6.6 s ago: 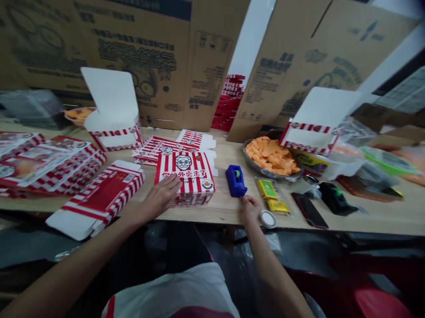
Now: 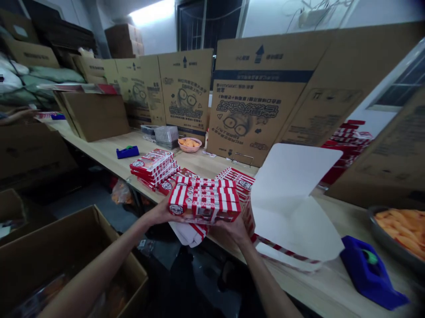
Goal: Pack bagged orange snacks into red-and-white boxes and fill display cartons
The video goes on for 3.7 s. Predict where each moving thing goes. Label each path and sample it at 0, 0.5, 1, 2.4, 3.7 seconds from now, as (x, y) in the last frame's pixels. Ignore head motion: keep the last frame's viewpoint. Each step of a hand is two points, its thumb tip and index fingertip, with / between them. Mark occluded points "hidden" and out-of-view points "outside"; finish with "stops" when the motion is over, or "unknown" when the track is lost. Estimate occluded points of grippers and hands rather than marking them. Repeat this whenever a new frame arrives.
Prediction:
stack of red-and-white snack boxes: (204, 200) (205, 203) (206, 206) (198, 202) (299, 186)
right hand: (214, 218)/(220, 197) (215, 224)/(229, 199) (234, 187)/(227, 186) (223, 192)/(220, 185) (327, 206)/(320, 157)

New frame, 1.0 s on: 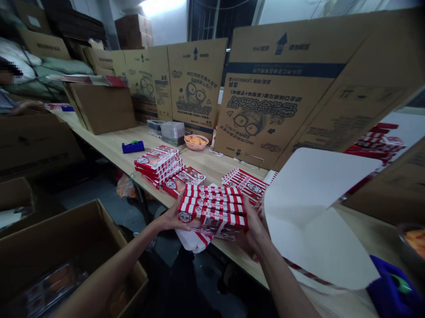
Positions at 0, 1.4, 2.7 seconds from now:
stack of red-and-white snack boxes: (212, 212) (204, 207) (327, 200)
left hand: (189, 232)/(193, 197) (188, 220)/(189, 194) (250, 265)/(276, 285)
right hand: (244, 194)/(236, 191) (232, 199)/(228, 190) (366, 230)/(356, 167)

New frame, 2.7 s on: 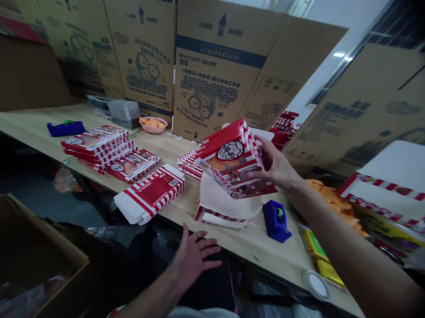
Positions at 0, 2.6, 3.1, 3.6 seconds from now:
red-and-white striped display carton: (228, 201) (248, 207) (251, 211) (249, 212)
stack of red-and-white snack boxes: (234, 161) hidden (235, 207) (232, 209)
left hand: (186, 221)/(206, 231) (201, 204)/(222, 212) (206, 205)/(214, 226) (205, 205)/(225, 213)

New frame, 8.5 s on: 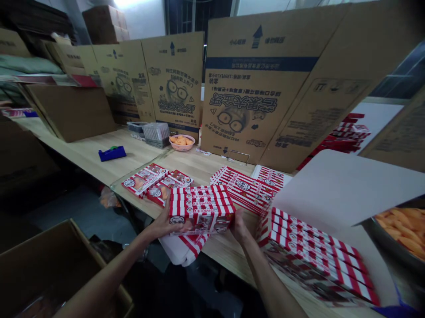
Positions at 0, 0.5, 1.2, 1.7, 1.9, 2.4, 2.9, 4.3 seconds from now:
red-and-white striped display carton: (319, 252) (319, 252) (319, 252) (313, 257) (308, 257) (314, 258) (329, 263) (318, 251)
stack of red-and-white snack boxes: (315, 247) (315, 247) (315, 247) (310, 251) (305, 251) (312, 252) (322, 261) (320, 258)
stack of red-and-white snack boxes: (201, 208) (197, 208) (251, 181) (352, 195) (341, 197) (353, 211) (339, 218) (317, 218)
left hand: (183, 225)/(178, 193) (183, 222)/(172, 191) (194, 241)/(186, 210) (352, 250)/(333, 234) (345, 258)/(315, 234) (341, 256)/(312, 233) (352, 273)/(312, 236) (346, 275)/(313, 241)
right hand: (238, 206)/(214, 199) (205, 233)/(191, 183) (272, 218)/(283, 151) (365, 224)/(386, 167) (361, 221)/(368, 169) (378, 231)/(350, 178) (365, 227)/(325, 183) (309, 232)/(308, 204)

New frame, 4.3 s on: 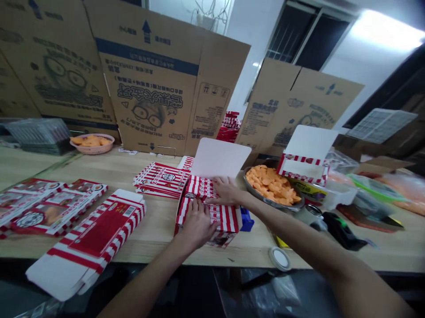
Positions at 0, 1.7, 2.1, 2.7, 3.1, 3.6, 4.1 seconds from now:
red-and-white striped display carton: (209, 212) (198, 216) stops
stack of red-and-white snack boxes: (209, 216) (199, 223) (199, 223) hidden hidden hidden hidden
stack of red-and-white snack boxes: (209, 188) (199, 197) (199, 197) hidden hidden hidden hidden
left hand: (219, 221)/(207, 206) (179, 193)/(179, 187) (177, 192)/(177, 180) (187, 204)/(184, 194) (189, 239)/(190, 210) (188, 238)/(192, 216) (187, 235)/(192, 215)
right hand: (203, 200)/(206, 180) (219, 195)/(216, 186) (217, 196)/(221, 180) (217, 203)/(212, 192) (209, 245)/(202, 212) (207, 238)/(201, 216) (209, 235)/(202, 216)

